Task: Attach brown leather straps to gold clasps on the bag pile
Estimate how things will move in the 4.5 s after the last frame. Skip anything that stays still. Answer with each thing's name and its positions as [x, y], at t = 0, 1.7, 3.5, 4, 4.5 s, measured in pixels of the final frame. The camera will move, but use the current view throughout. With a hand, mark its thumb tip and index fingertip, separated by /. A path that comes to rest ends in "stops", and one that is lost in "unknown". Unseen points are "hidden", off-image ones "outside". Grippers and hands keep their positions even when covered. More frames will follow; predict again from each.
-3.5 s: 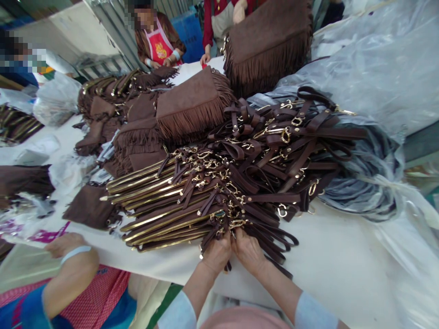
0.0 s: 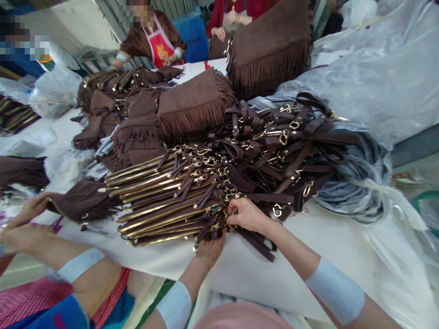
brown leather wrist strap with gold clasp: hidden hidden [325, 253] [335, 295] [253, 280]
right hand: [231, 220]/[230, 217] [312, 230]/[311, 230] [322, 259]/[313, 262] [291, 268]/[282, 268] [233, 242]/[229, 239]

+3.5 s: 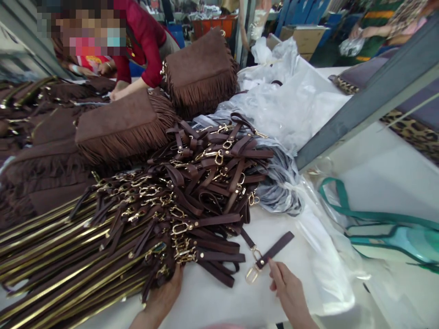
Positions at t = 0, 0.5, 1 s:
brown leather wrist strap with gold clasp: [272, 253] [282, 292] [214, 313]
left hand: [170, 279]/[180, 265] [172, 275]/[180, 260] [171, 270]/[179, 265]
right hand: [269, 261]/[265, 266] [247, 281]/[241, 284] [189, 276]/[187, 273]

